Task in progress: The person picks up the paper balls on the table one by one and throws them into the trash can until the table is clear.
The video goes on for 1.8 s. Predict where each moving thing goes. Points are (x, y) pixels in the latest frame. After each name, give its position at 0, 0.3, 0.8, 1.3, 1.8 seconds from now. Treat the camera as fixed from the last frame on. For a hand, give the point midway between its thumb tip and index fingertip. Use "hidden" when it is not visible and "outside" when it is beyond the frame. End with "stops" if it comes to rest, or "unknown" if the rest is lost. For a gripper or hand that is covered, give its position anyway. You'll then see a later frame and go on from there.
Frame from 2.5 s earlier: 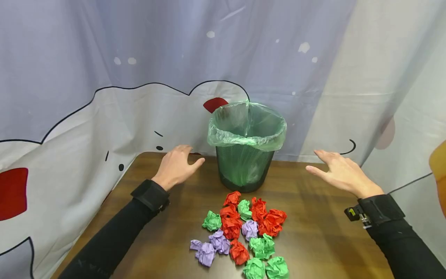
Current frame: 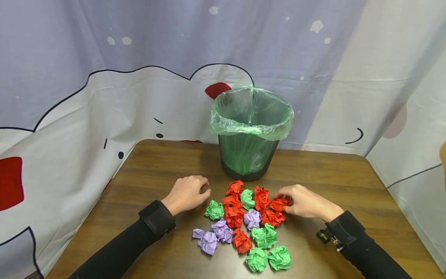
red crumpled paper ball: (279, 204) (284, 199) (298, 173) (312, 131) hidden
right hand: (276, 202) (280, 197) (294, 172) (308, 131) unknown

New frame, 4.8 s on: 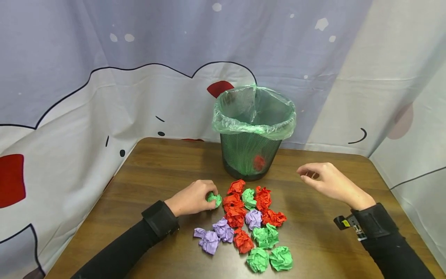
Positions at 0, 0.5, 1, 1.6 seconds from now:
small green crumpled paper ball: (214, 200) (212, 168) (202, 123) (218, 93)
left hand: (214, 198) (210, 168) (199, 125) (215, 94)
right hand: (296, 175) (295, 180) (293, 185) (292, 186)

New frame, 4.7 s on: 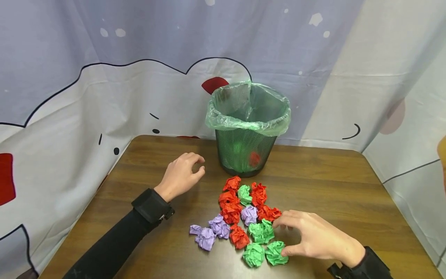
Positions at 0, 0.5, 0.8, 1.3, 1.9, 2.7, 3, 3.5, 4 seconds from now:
green crumpled paper ball: (276, 253) (276, 252) (275, 251) (276, 248) (282, 240) (283, 181) (285, 150) (283, 106) (269, 102)
left hand: (202, 165) (201, 169) (202, 171) (202, 175) (203, 179) (201, 184) stops
right hand: (273, 239) (267, 250) (266, 251) (267, 247) (272, 237) (277, 180) (279, 149) (278, 106) (269, 90)

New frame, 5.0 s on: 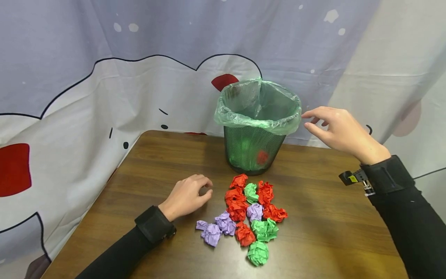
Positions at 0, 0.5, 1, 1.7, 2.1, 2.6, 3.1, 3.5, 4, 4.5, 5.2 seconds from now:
purple crumpled paper ball: (210, 234) (210, 234) (210, 234) (210, 234) (212, 233) (211, 229) (212, 223) (212, 219) (215, 211) (222, 188) (231, 139)
left hand: (209, 189) (213, 196) (216, 209) (218, 219) (217, 226) (215, 222) (212, 218) (214, 215) (217, 208) (224, 186) (231, 137)
right hand: (300, 123) (302, 138) (302, 149) (302, 156) (303, 160) (301, 162) (301, 166) (301, 167) (300, 169) (300, 173) (295, 181)

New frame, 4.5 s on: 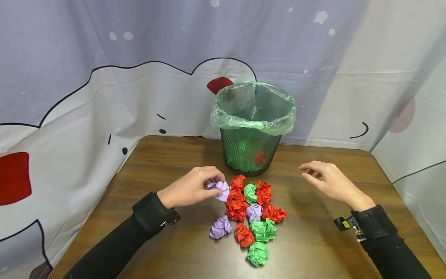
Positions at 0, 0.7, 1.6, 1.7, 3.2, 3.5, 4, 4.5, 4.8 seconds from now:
purple crumpled paper ball: (220, 190) (226, 140) (229, 102) (229, 100) hidden hidden hidden hidden hidden
left hand: (221, 188) (227, 138) (229, 101) (229, 99) (227, 105) (214, 110) (209, 133) (211, 148) (210, 153)
right hand: (297, 172) (293, 181) (291, 185) (291, 185) (291, 188) (290, 188) (287, 192) (285, 195) (283, 199)

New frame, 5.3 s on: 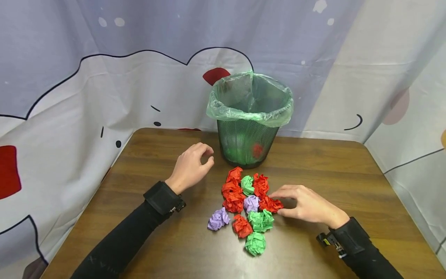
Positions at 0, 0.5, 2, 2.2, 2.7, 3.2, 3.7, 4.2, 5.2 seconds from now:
red crumpled paper ball: (270, 205) (270, 203) (276, 196) (278, 195) (281, 184) (286, 162) (289, 123) (284, 90) (247, 152)
left hand: (210, 156) (211, 161) (209, 168) (209, 168) (209, 170) (209, 173) (209, 176) (209, 179) (209, 182)
right hand: (269, 203) (266, 205) (272, 193) (274, 192) (278, 182) (283, 162) (287, 125) (281, 92) (280, 105)

